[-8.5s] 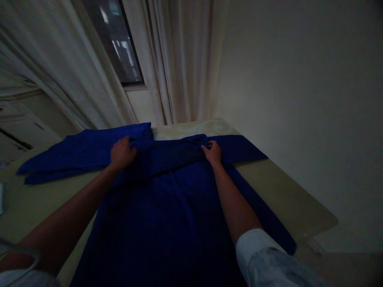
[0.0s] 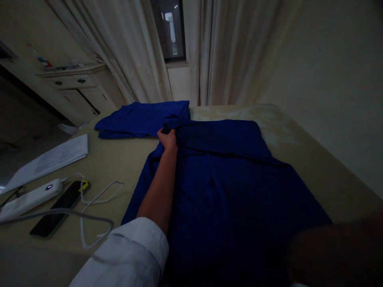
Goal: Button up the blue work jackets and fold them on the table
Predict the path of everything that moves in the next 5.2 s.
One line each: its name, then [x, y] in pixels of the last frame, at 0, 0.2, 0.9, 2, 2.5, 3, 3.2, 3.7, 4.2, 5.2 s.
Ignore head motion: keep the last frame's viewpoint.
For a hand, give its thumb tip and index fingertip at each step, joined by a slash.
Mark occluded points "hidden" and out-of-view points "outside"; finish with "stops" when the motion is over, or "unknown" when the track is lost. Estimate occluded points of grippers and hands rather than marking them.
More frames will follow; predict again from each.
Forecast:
blue work jacket: [218, 187] [213, 186] [203, 168] [202, 183] [193, 224] [196, 160] [194, 162] [250, 183] [259, 177] [274, 135]
blue work jacket: [145, 117] [145, 117] [145, 117] [145, 117] [145, 117] [145, 117] [145, 117] [145, 117] [145, 117] [129, 120]
left hand: [172, 131]/[163, 127] [169, 132]/[158, 128] [165, 109]/[155, 99] [126, 258]/[142, 244] outside/[86, 281] [146, 151]/[137, 145] [151, 150]/[147, 153] [171, 190]/[170, 192] [178, 142]/[174, 136] [167, 128]/[169, 130]

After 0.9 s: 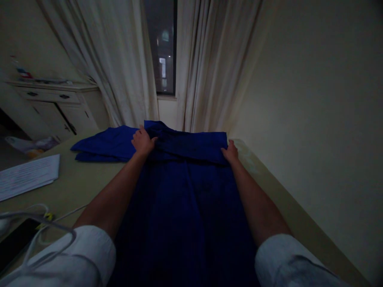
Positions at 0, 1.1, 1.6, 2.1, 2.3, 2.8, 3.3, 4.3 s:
blue work jacket: [187, 195] [186, 211] [180, 250] [181, 187] [179, 189] [227, 208] [232, 202] [241, 167]
blue work jacket: [111, 142] [111, 142] [111, 142] [111, 142] [111, 142] [111, 142] [111, 142] [120, 146]
left hand: [157, 139]/[149, 130] outside outside [132, 177]/[122, 171] [137, 176]/[132, 179] [158, 219]/[155, 222] [165, 169]/[162, 163] [157, 156]/[158, 157]
right hand: [222, 148]/[228, 141] outside/[246, 244] outside/[303, 253] [219, 186]/[223, 173] [214, 213]/[212, 192] [256, 193]/[254, 179] [229, 235]/[212, 207] [250, 183]/[249, 171]

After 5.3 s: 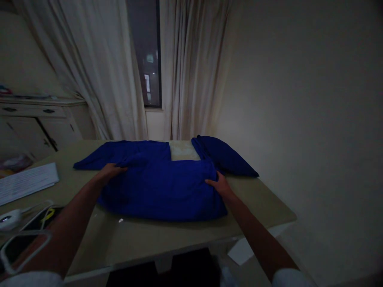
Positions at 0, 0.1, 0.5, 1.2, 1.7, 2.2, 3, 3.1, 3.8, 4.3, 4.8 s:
blue work jacket: [163, 188] [166, 185] [182, 167] [179, 207] [182, 204] [181, 205] stops
right hand: [205, 179]/[208, 170] [208, 173]/[212, 164] [228, 161]/[225, 160] [254, 190]/[244, 186] [213, 166]/[219, 156] [190, 141]/[189, 137] unknown

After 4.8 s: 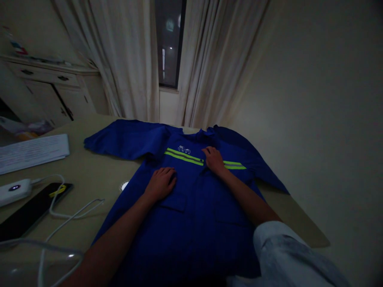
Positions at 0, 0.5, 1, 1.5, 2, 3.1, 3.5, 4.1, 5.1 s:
left hand: [175, 178]/[177, 172] [177, 179]/[179, 171] [199, 177]/[202, 177] [196, 176]/[200, 179] [198, 175]/[201, 173] [199, 173]/[201, 172] [197, 173]/[201, 171] [197, 174]/[202, 172] [200, 172]/[199, 172]
right hand: [207, 159]/[202, 151] [198, 181]/[201, 171] [204, 179]/[203, 169] [203, 173]/[200, 166] [205, 177]/[204, 169] [206, 175]/[206, 171] [207, 174]/[205, 172] [206, 175]/[205, 173] [204, 173]/[204, 170]

